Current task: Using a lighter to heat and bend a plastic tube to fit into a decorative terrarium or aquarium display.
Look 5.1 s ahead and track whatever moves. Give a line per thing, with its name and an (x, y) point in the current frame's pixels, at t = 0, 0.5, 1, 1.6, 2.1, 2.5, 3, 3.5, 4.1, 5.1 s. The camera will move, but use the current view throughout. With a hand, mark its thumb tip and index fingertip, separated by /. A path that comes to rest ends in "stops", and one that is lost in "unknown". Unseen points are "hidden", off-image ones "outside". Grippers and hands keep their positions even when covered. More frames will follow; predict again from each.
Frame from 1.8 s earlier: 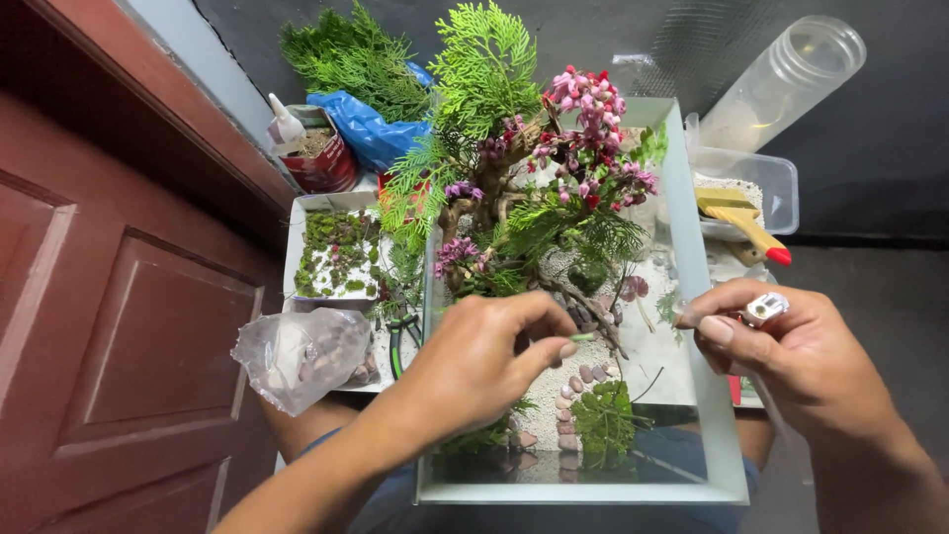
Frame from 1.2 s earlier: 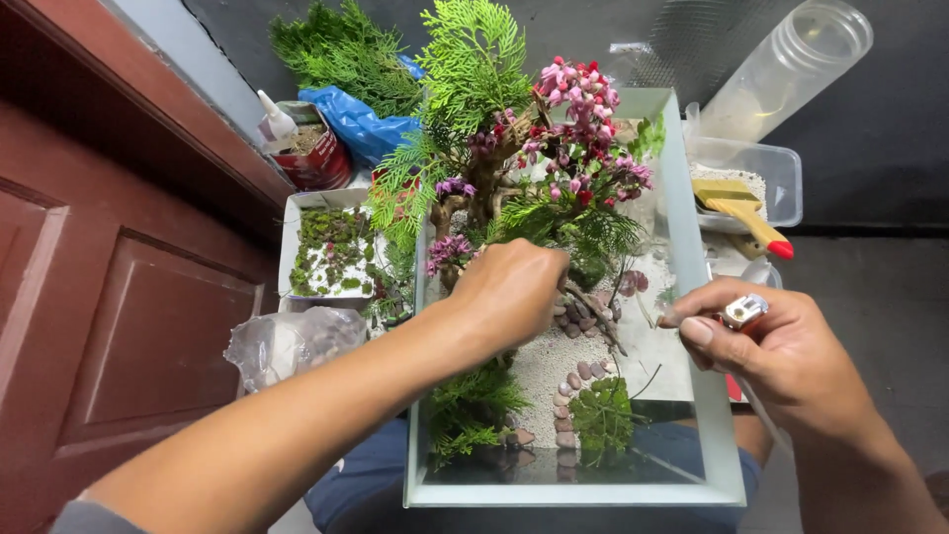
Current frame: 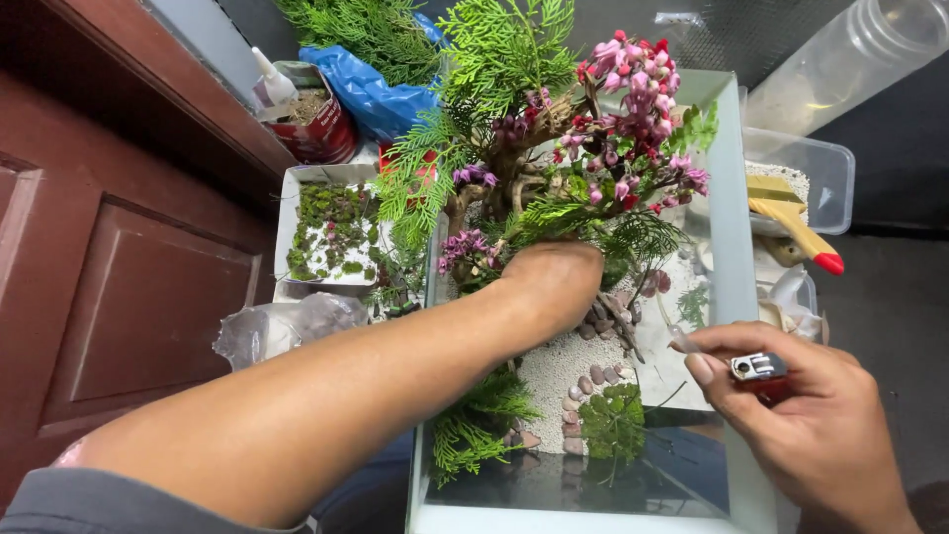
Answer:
orange lighter: (761, 372) (757, 348) (758, 349) (757, 349) stops
long translucent plastic stick: (684, 343) (690, 316) stops
left hand: (564, 281)/(569, 285) (559, 283)/(568, 287) (558, 286)/(570, 286) (548, 290)/(566, 294) (553, 289)/(564, 295) (552, 289)/(564, 292) (551, 293)/(571, 292) (549, 295)/(577, 281) (540, 301)/(577, 269) (548, 299)/(568, 290)
right hand: (694, 362)/(685, 355) (696, 330)/(693, 324) stops

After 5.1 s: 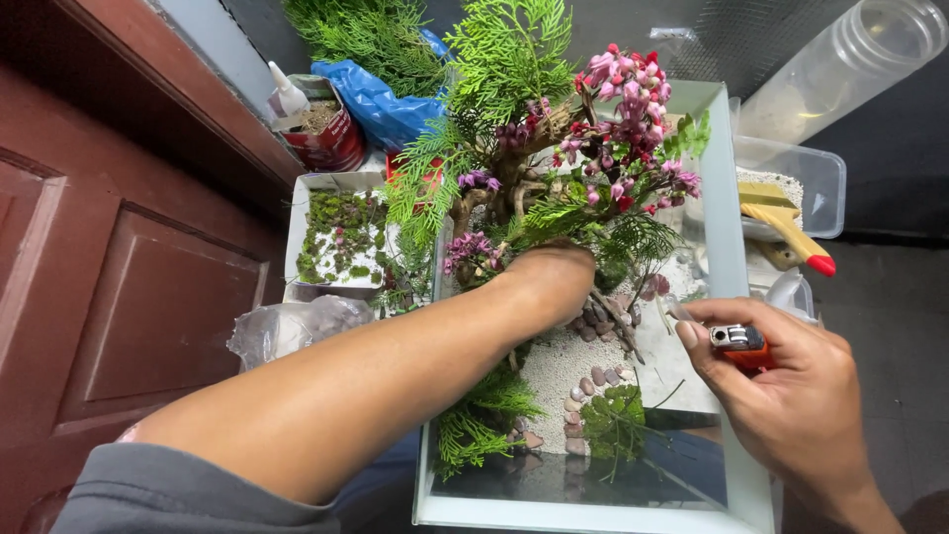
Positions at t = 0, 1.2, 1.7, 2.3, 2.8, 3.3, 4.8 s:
orange lighter: (741, 344) (740, 345) (738, 344) (736, 345) (736, 346) (736, 346) (775, 323)
long translucent plastic stick: (681, 313) (679, 313) (677, 311) (676, 313) (676, 314) (676, 314) (703, 305)
left hand: (548, 301)/(568, 292) (551, 297)/(569, 293) (551, 296)/(567, 292) (551, 298)/(568, 292) (548, 303)/(570, 286) (548, 300)/(570, 284) (600, 330)/(617, 301)
right hand: (683, 328)/(682, 322) (679, 332)/(680, 319) (678, 330)/(680, 321) (678, 334)/(679, 320) (677, 332)/(677, 319) (679, 331)/(680, 320) (709, 320)/(707, 307)

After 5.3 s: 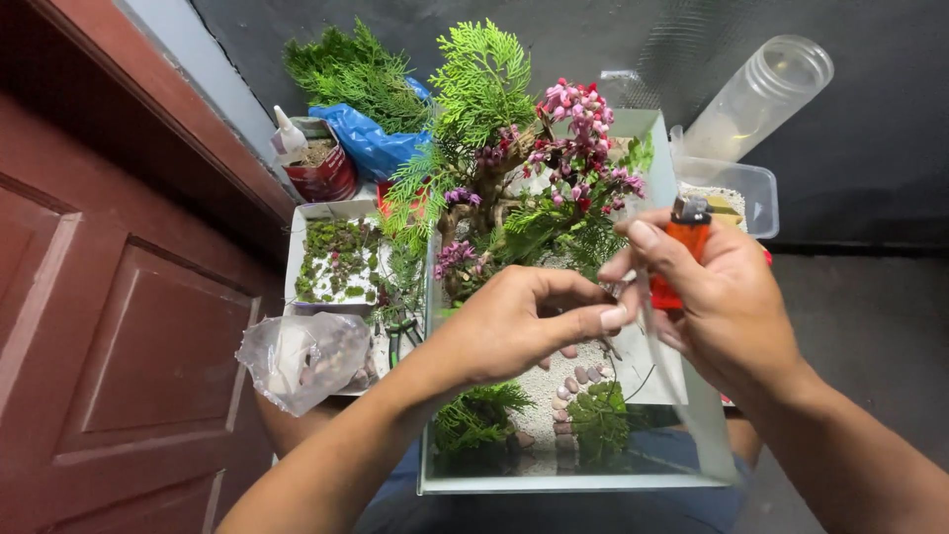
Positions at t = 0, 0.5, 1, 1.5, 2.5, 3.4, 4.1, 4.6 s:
orange lighter: (681, 252) (756, 239) (789, 259) (786, 356) (775, 376) (659, 297) (630, 332) (657, 327)
long translucent plastic stick: (652, 334) (575, 343) (548, 319) (542, 315) (539, 322) (515, 364) (480, 374) (481, 366)
small green leaf piece: hidden hidden hidden hidden hidden (604, 285) (589, 322) (595, 318)
left hand: (619, 318)/(618, 323) (585, 304)/(596, 292) (558, 297)/(549, 298) (548, 278)/(548, 291) (550, 288)/(561, 286) (540, 323)/(558, 319) (577, 311)/(562, 327) (578, 306)/(552, 323)
right hand: (634, 226)/(618, 235) (709, 225)/(688, 218) (742, 250)/(745, 264) (761, 355)/(770, 346) (756, 383)/(778, 366) (610, 298)/(598, 280) (626, 348)/(594, 305) (601, 341)/(599, 328)

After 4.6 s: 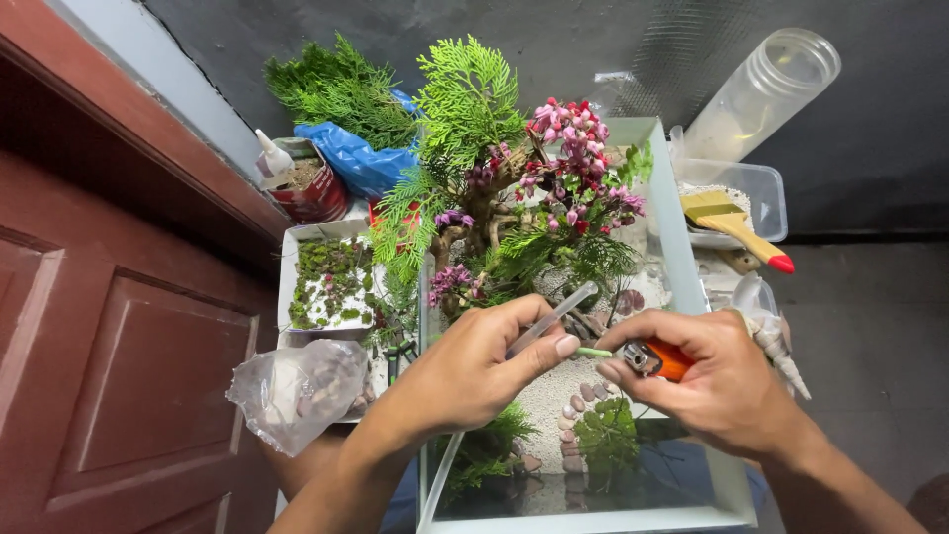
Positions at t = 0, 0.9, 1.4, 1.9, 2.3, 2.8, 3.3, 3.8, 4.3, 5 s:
orange lighter: (660, 360) (646, 299) (621, 311) (632, 327) (618, 306) (643, 320) (631, 325) (646, 319) (653, 320) (636, 329)
small green leaf piece: (593, 353) (593, 363) (581, 366) (580, 365) (579, 365) (580, 367) (579, 366) (580, 364) (579, 368) (586, 377)
left hand: (575, 343)/(549, 360) (573, 353)/(562, 369) (564, 350)/(551, 370) (566, 349)/(550, 369) (565, 347)/(555, 369) (565, 349)/(552, 371) (565, 348)/(553, 370) (566, 347)/(558, 368) (566, 350)/(548, 374) (572, 362)/(555, 375)
right hand: (601, 377)/(599, 361) (634, 306)/(604, 312) (603, 316)/(588, 341) (627, 294)/(572, 316) (619, 307)/(608, 340) (601, 325)/(620, 346) (593, 325)/(605, 344) (602, 327)/(613, 352) (654, 288)/(605, 326) (626, 290)/(608, 331)

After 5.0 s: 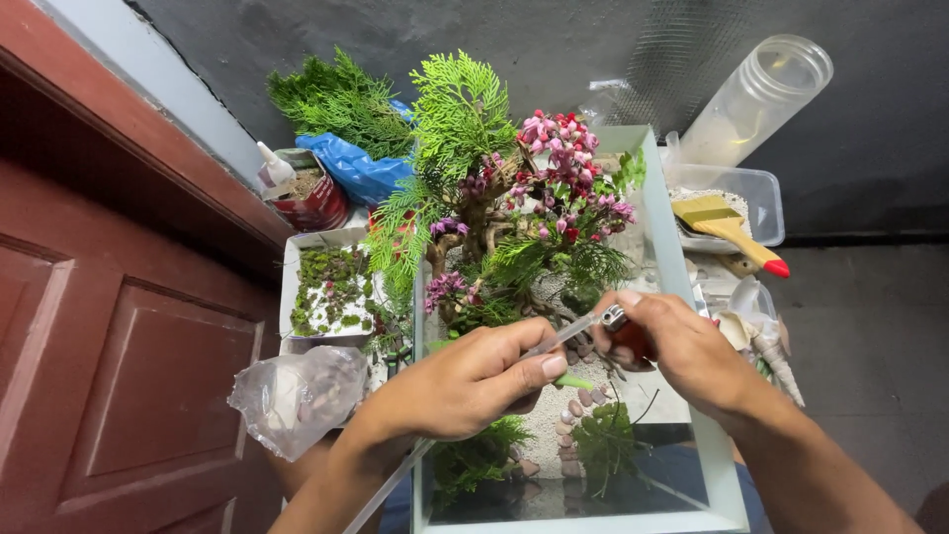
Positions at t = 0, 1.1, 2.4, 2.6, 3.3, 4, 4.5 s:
orange lighter: (627, 334) (621, 339) (618, 339) (618, 339) (619, 338) (617, 340) (610, 347)
long translucent plastic stick: (455, 414) (455, 414) (454, 414) (453, 415) (453, 414) (448, 414) (422, 413)
small green leaf piece: (574, 381) (574, 384) (572, 382) (572, 382) (573, 382) (568, 391) (555, 392)
left hand: (560, 366)/(545, 379) (561, 368)/(543, 384) (560, 365)/(536, 383) (560, 364)/(540, 383) (560, 364)/(539, 381) (561, 369)/(530, 387) (541, 353)/(528, 388)
right hand: (617, 295)/(600, 335) (607, 299)/(603, 346) (602, 296)/(597, 359) (602, 300)/(594, 354) (606, 298)/(598, 357) (604, 302)/(606, 354) (594, 308)/(593, 366)

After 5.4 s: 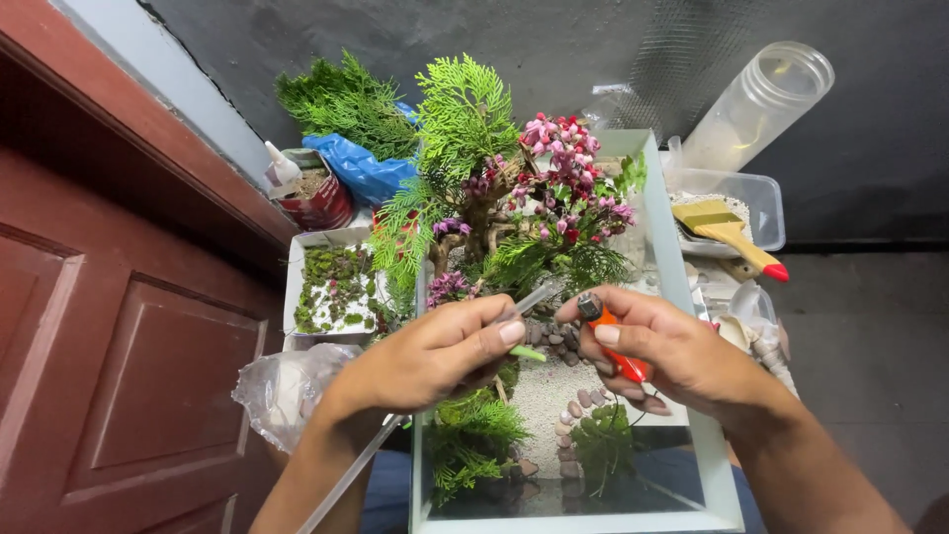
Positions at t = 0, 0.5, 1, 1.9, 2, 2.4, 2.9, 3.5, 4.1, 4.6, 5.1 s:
orange lighter: (614, 340) (606, 332) (600, 320) (621, 338) (613, 343) (601, 347) (606, 349) (604, 349) (743, 317) (654, 377) hidden
long translucent plastic stick: (415, 398) (417, 394) (418, 392) (421, 401) (421, 401) (418, 405) (418, 405) (418, 406) (412, 406) (440, 416) (516, 416)
small green leaf piece: (528, 353) (527, 354) (525, 354) (538, 379) (538, 383) (540, 389) (542, 391) (540, 389) (541, 372) (563, 360) (618, 332)
left hand: (512, 330)/(514, 365) (512, 328)/(513, 364) (512, 327)/(513, 364) (529, 348)/(513, 380) (531, 352)/(513, 382) (531, 354)/(510, 384) (529, 355)/(512, 387) (532, 355)/(514, 387) (532, 351)/(500, 369) (550, 343)/(521, 369) (593, 324)/(582, 352)
right hand: (597, 329)/(565, 321) (607, 298)/(569, 329) (610, 295)/(553, 294) (607, 305)/(608, 366) (598, 313)/(598, 374) (589, 312)/(590, 369) (595, 305)/(590, 371) (592, 312)/(588, 373) (726, 293)/(729, 273) (742, 294)/(743, 290) (607, 348)/(608, 327)

